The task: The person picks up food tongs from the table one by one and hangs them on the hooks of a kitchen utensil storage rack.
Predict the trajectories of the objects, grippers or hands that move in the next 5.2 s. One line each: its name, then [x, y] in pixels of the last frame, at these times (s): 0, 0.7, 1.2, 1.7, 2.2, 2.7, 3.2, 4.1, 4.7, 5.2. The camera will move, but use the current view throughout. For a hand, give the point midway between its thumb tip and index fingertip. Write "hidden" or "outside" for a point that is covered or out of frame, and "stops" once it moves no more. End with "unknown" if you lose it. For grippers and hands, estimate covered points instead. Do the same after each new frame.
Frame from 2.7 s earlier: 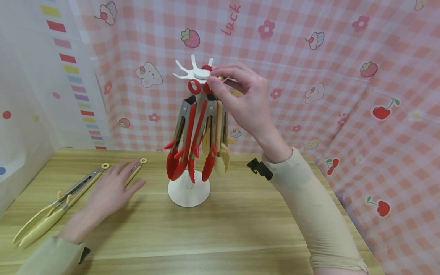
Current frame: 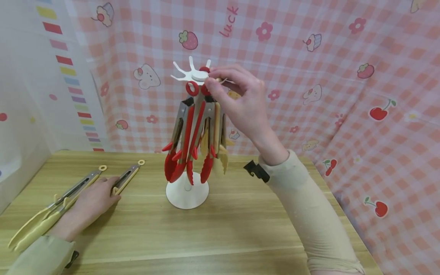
short yellow and steel tongs: [117, 186] [117, 186] [118, 185] [118, 183] [122, 179] [124, 174] [123, 166] [123, 156] [129, 150] [132, 144]
left hand: [123, 184] [123, 185] [124, 184] [126, 181] [131, 177] [130, 172] [128, 168] [127, 162] [133, 158] [137, 153]

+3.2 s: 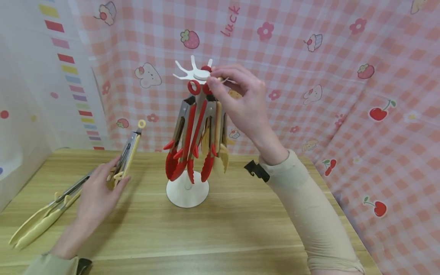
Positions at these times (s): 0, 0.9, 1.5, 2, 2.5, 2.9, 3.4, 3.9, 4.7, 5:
short yellow and steel tongs: [124, 164] [124, 154] [130, 148] [133, 142] [139, 136] [143, 131] [148, 126] [151, 123] [155, 120] [156, 120]
left hand: [129, 166] [129, 161] [134, 157] [138, 152] [143, 146] [147, 141] [150, 139] [152, 137] [157, 133] [158, 133]

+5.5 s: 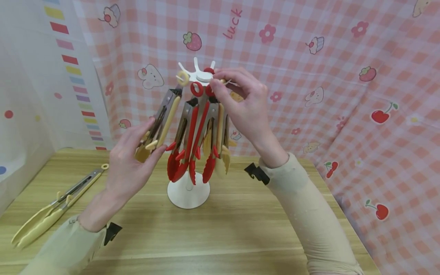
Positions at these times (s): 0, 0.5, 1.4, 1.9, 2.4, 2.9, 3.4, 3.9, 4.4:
short yellow and steel tongs: [161, 123] [163, 125] [167, 127] [170, 128] [171, 128] [173, 128] stops
left hand: [163, 134] [163, 136] [164, 145] [165, 145] [167, 145] [168, 146] [168, 147] [163, 147] [152, 149]

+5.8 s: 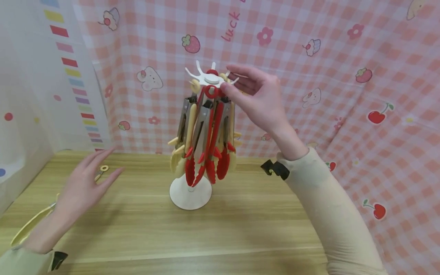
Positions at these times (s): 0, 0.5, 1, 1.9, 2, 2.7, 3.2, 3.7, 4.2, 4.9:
short yellow and steel tongs: [186, 130] [191, 132] [198, 134] stops
long yellow and steel tongs: [60, 205] [60, 205] [60, 205] [60, 205] [60, 205] [70, 199] [69, 198] [70, 199] [70, 199] [72, 194]
left hand: [122, 159] [114, 164] [110, 166] [100, 174] [99, 175] [91, 182] [86, 190] [84, 191] [83, 191] [86, 184]

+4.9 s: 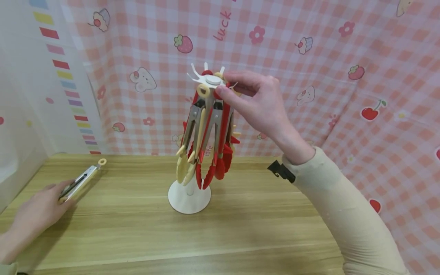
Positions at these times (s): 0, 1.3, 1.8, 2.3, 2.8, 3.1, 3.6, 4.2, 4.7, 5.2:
long yellow and steel tongs: [65, 197] [87, 185] [103, 177] [114, 168] [120, 163] [124, 159] [129, 156] [137, 147] [142, 141] [147, 137]
left hand: [80, 187] [102, 177] [112, 172] [121, 169] [125, 165] [127, 164] [132, 160] [141, 153] [146, 149] [150, 144]

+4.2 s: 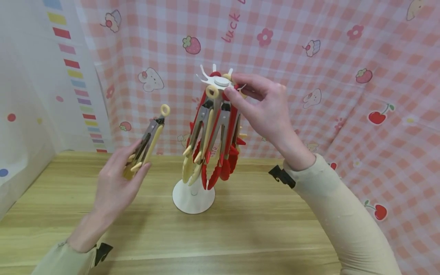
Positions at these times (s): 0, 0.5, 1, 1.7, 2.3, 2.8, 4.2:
long yellow and steel tongs: [145, 147] [151, 141] [155, 137] [161, 131] [166, 124] [169, 122] [174, 118]
left hand: [148, 152] [153, 148] [158, 143] [162, 137] [167, 131] [170, 129] [174, 126]

